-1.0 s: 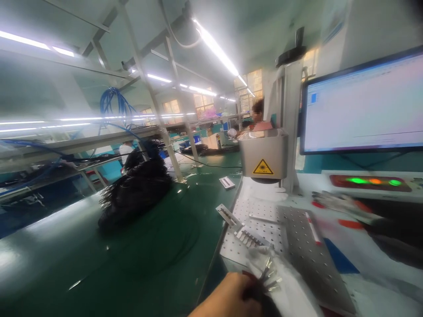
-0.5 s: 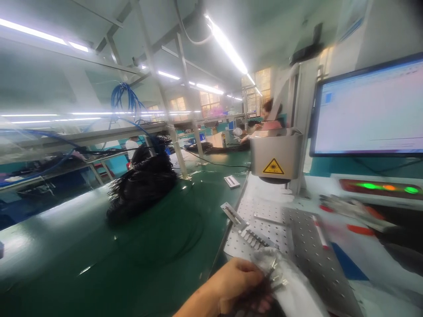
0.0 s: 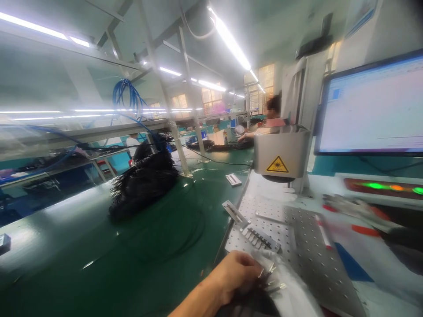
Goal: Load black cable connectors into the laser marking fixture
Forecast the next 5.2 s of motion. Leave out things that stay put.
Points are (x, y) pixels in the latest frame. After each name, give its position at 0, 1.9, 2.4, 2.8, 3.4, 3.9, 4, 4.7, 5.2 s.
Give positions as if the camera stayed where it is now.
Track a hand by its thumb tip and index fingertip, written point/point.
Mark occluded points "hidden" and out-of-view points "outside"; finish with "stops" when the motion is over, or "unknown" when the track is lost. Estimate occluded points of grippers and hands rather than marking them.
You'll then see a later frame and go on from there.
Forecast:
bunch of black cables with metal connectors: (260, 282) (263, 289) (261, 290) (239, 226) (245, 240) (247, 244) (249, 245) (255, 249) (254, 250)
left hand: (262, 270)/(258, 272) (266, 292)/(257, 287) (260, 300)/(252, 315) (234, 235)/(228, 241) (249, 245)/(248, 248) (248, 252)/(247, 251) (249, 255)/(247, 252) (253, 256)/(252, 258) (255, 255)/(252, 258)

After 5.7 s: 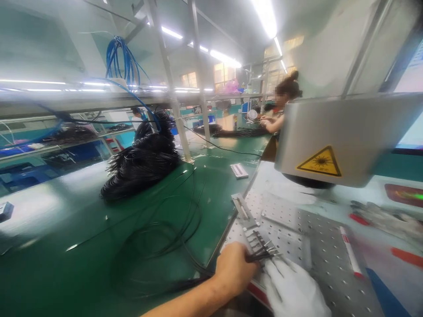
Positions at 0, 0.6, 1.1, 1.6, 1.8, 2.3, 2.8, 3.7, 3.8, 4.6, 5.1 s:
bunch of black cables with metal connectors: (254, 257) (247, 246) (249, 248) (250, 249) (250, 250) (250, 251) (252, 241) (253, 245) (254, 247) (249, 247) (246, 250)
left hand: (254, 266)/(251, 266) (248, 252)/(248, 249) (251, 251)/(248, 261) (247, 261)/(243, 263) (247, 262)/(245, 265) (251, 260)/(249, 263) (252, 254)/(245, 249) (246, 253)/(248, 249) (246, 256)/(249, 252) (252, 248)/(248, 251) (243, 242)/(242, 249)

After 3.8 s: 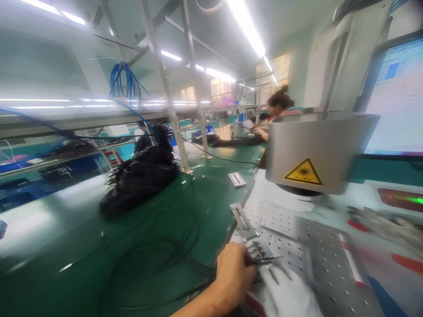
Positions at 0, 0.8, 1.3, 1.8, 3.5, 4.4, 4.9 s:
bunch of black cables with metal connectors: (255, 261) (251, 261) (247, 264) (251, 266) (247, 261) (247, 267) (242, 264)
left hand: (248, 270)/(250, 266) (254, 262)/(249, 264) (244, 255)/(243, 262) (243, 264)/(245, 264) (241, 256)/(243, 255) (244, 258)/(247, 259) (236, 246)/(241, 250)
right hand: (273, 285)/(261, 269) (275, 288)/(259, 261) (276, 286)/(259, 261) (274, 285)/(259, 263) (272, 283)/(256, 257) (262, 274)/(255, 256) (253, 269)/(257, 253)

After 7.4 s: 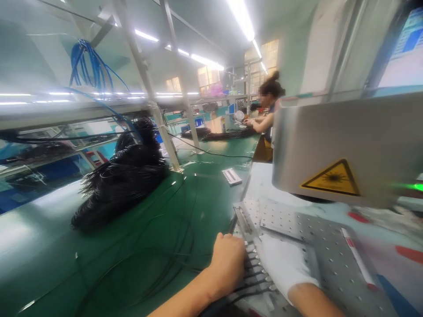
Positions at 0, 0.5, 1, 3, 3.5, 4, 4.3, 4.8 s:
left hand: (238, 256)/(241, 258) (242, 249)/(242, 257) (242, 250)/(244, 259) (244, 267)/(245, 263) (241, 270)/(245, 261) (243, 266)/(244, 267) (246, 268)/(247, 269) (244, 277)/(247, 266)

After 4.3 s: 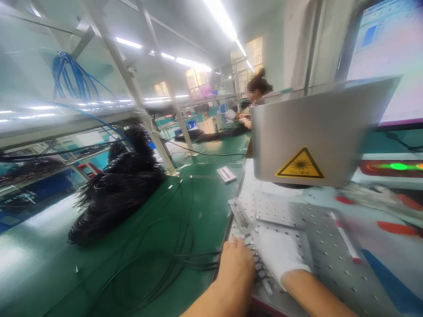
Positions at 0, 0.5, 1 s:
left hand: (245, 260)/(246, 261) (243, 269)/(246, 258) (248, 264)/(246, 265)
right hand: (263, 235)/(262, 242) (259, 232)/(260, 241) (255, 232)/(262, 233)

